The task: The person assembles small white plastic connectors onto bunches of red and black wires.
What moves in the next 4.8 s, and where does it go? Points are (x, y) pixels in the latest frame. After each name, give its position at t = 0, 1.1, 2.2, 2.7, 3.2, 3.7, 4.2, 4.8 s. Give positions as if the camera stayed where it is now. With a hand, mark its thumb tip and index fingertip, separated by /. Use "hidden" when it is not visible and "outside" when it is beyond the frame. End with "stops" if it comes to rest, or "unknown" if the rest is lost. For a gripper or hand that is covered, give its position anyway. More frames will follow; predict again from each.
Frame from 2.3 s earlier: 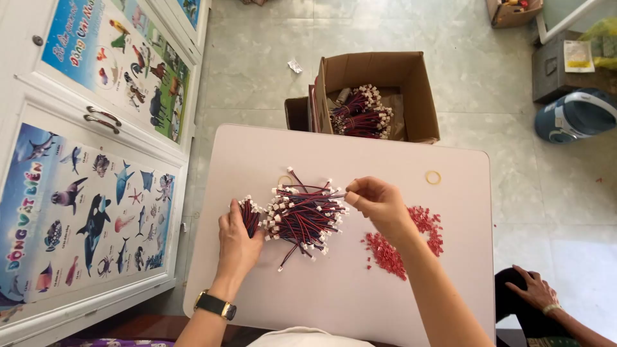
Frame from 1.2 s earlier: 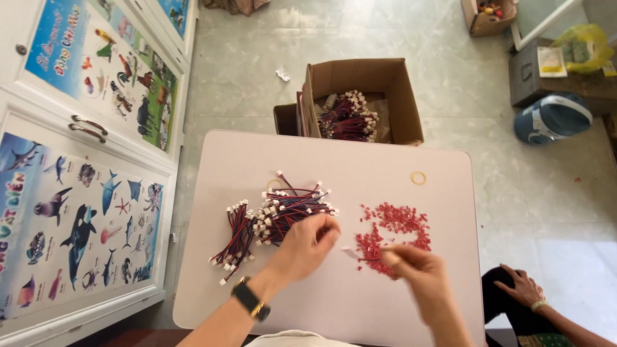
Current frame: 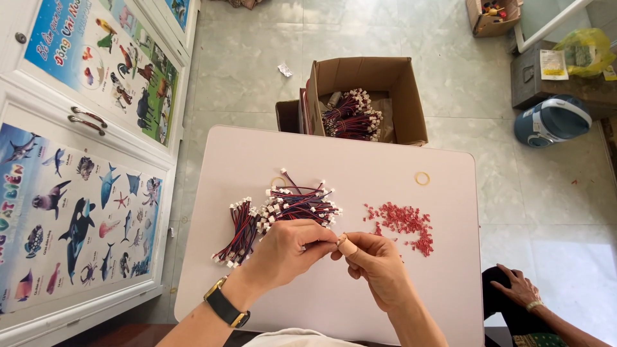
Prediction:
bunch of red and black wires with white connectors: hidden (361, 254) (376, 249) (362, 238) (346, 240) (341, 241) (324, 217) (360, 252)
red and black wire: hidden (327, 167) (406, 283) (369, 249) (366, 246) (356, 241) (337, 229) hidden
left hand: (331, 247)/(335, 240) (358, 262)/(356, 261) (370, 255)/(367, 250) (367, 244)/(361, 246) (362, 242)/(363, 238) (354, 247)/(354, 242) (341, 238)/(337, 238) (362, 255)/(357, 250)
right hand: (343, 241)/(334, 245) (342, 185)/(345, 185) (440, 262)/(429, 262) (377, 249)/(371, 249) (373, 243)/(365, 245) (361, 240)/(352, 248) (344, 230)/(335, 237) (329, 186)/(335, 183)

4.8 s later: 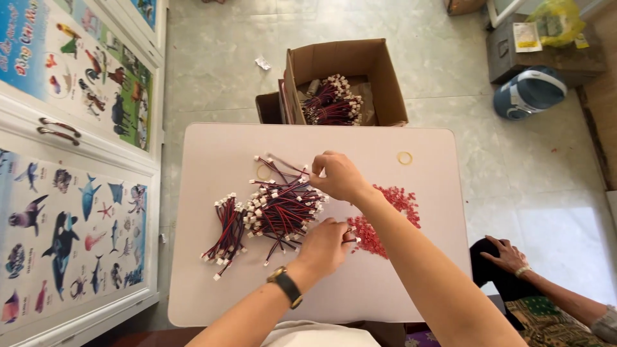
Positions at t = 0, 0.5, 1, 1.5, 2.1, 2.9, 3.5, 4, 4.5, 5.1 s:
bunch of red and black wires with white connectors: (349, 239) (352, 235) (339, 232) (327, 226) (317, 216) (363, 250) (330, 222) (324, 231) (324, 226) (321, 233)
red and black wire: (290, 167) (377, 180) (356, 223) (347, 231) (335, 230) hidden hidden hidden hidden hidden
red and black wire: hidden hidden hidden hidden hidden (308, 176) (350, 222) (337, 247) (343, 232) (342, 236)
left hand: (351, 241)/(346, 238) (352, 241)/(342, 232) (345, 231)/(348, 220) (336, 234)/(345, 224) (332, 232)/(335, 230) (359, 257)/(356, 251) (343, 229)/(343, 234) (341, 233)/(342, 219) (339, 235)/(338, 227) (337, 240)/(338, 228)
right hand: (312, 176)/(318, 173) (411, 193)/(402, 188) (361, 222)/(355, 227) (356, 229)/(353, 214) (341, 229)/(333, 234) (334, 185)/(334, 182) (369, 222)/(363, 217) (352, 226)/(344, 230) (352, 229)/(341, 234) (348, 232)/(341, 239)

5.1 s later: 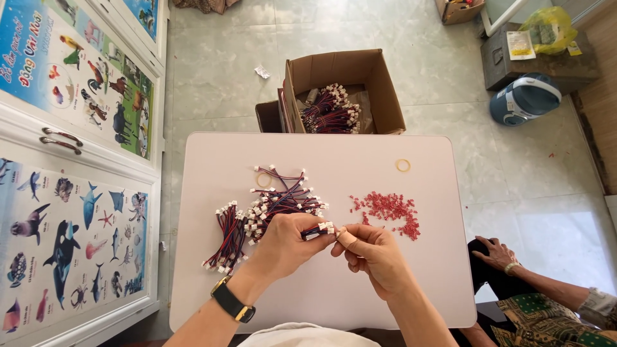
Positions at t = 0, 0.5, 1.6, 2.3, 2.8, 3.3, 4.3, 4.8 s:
bunch of red and black wires with white connectors: (316, 231) (317, 238) (338, 207) (358, 194) (331, 215) (322, 217) (283, 218) (344, 193)
red and black wire: hidden hidden (298, 172) (379, 227) (352, 218) (338, 221) hidden hidden
left hand: (332, 238)/(332, 226) (327, 241)/(335, 228) (342, 208)/(338, 207) (366, 204)/(361, 209) (350, 216)/(349, 209) (333, 221)/(334, 212) (291, 220)/(294, 232) (341, 197)/(336, 196)
right hand: (342, 231)/(336, 238) (339, 233)/(331, 240) (323, 169)/(320, 166) (404, 219)/(394, 217) (358, 215)/(351, 216) (348, 218)/(341, 218) (316, 174)/(315, 171) (351, 156)/(348, 157)

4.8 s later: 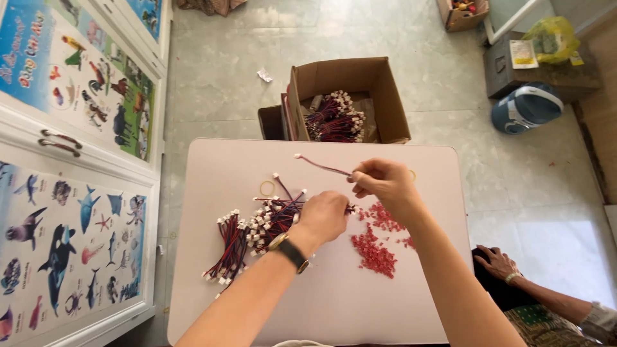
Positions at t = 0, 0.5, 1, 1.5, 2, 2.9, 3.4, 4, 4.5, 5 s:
bunch of red and black wires with white connectors: (349, 209) (360, 203) (318, 248) (296, 239) (300, 246) (292, 228) (373, 216) (363, 215) (367, 209) (370, 210)
red and black wire: (325, 167) (416, 223) (338, 242) (325, 243) (320, 238) hidden hidden hidden hidden hidden
red and black wire: hidden hidden hidden hidden hidden hidden (418, 213) (358, 248) (358, 244) (371, 230)
left hand: (346, 213)/(340, 211) (357, 207)/(353, 204) (335, 250)/(336, 238) (317, 246)/(322, 242) (307, 246)/(321, 232) (302, 234)/(300, 237) (360, 209)/(363, 212) (349, 211)/(355, 207) (353, 208)/(356, 207) (372, 224)/(361, 217)
right hand: (356, 173)/(354, 174) (429, 223)/(421, 218) (348, 237)/(340, 242) (334, 242)/(330, 232) (328, 235)/(322, 241) (316, 193)/(311, 190) (454, 211)/(447, 205) (390, 233)/(382, 233) (385, 232)/(382, 233) (374, 225)/(366, 225)

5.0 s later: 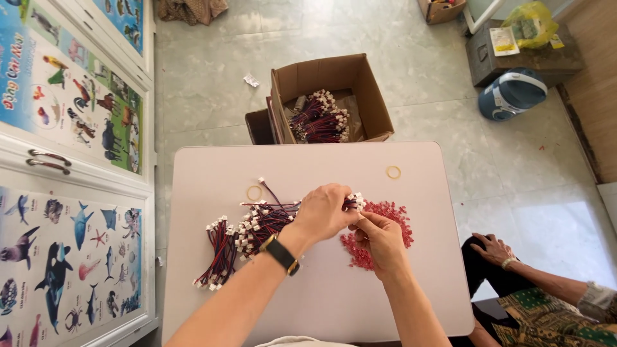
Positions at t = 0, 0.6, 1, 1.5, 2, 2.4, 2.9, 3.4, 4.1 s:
bunch of red and black wires with white connectors: (352, 202) (309, 232) (298, 236) (284, 244) (276, 234) (349, 223) (354, 240) (348, 208) (327, 237)
red and black wire: (355, 222) (311, 250) (321, 236) (309, 249) hidden hidden hidden hidden hidden
red and black wire: hidden hidden hidden hidden hidden hidden (280, 201) (346, 153) (344, 231)
left hand: (354, 216)/(344, 210) (318, 235)/(326, 223) (315, 242)/(317, 229) (301, 255)/(309, 245) (288, 234)/(290, 246) (342, 229)/(344, 227) (337, 238)/(340, 223) (333, 206)/(334, 207) (333, 243)/(338, 225)
right hand: (357, 216)/(350, 217) (335, 230)/(324, 230) (330, 233)/(328, 218) (314, 247)/(308, 249) (307, 199)/(303, 192) (309, 201)/(303, 197) (316, 198)/(310, 194) (381, 157)/(377, 153) (349, 227)/(340, 230)

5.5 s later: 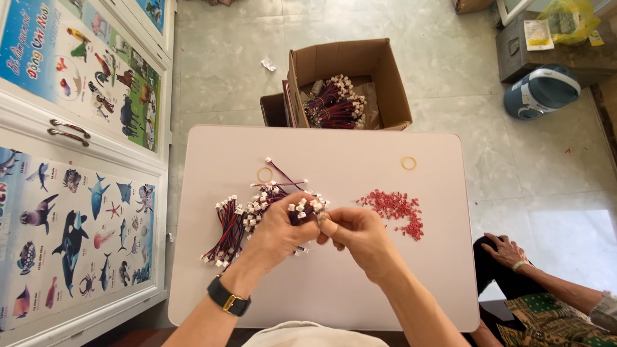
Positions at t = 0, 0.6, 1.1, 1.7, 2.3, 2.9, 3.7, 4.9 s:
bunch of red and black wires with white connectors: (303, 211) (356, 219) (338, 208) (311, 207) (305, 212) (307, 216) (276, 199) (344, 210)
red and black wire: hidden (291, 161) (338, 166) (336, 210) (327, 211) (328, 210) hidden hidden
red and black wire: hidden hidden hidden hidden hidden hidden (317, 198) (372, 184)
left hand: (318, 222)/(322, 219) (341, 216)/(344, 211) (351, 224)/(348, 214) (326, 214)/(330, 199) (324, 216)/(323, 209) (324, 219)/(323, 212) (287, 198)/(291, 207) (357, 224)/(355, 217)
right hand: (323, 220)/(318, 226) (322, 169)/(315, 168) (366, 190)/(363, 181) (342, 210)/(349, 188) (337, 208)/(328, 211) (336, 211)/(329, 215) (324, 191)/(322, 190) (410, 185)/(403, 184)

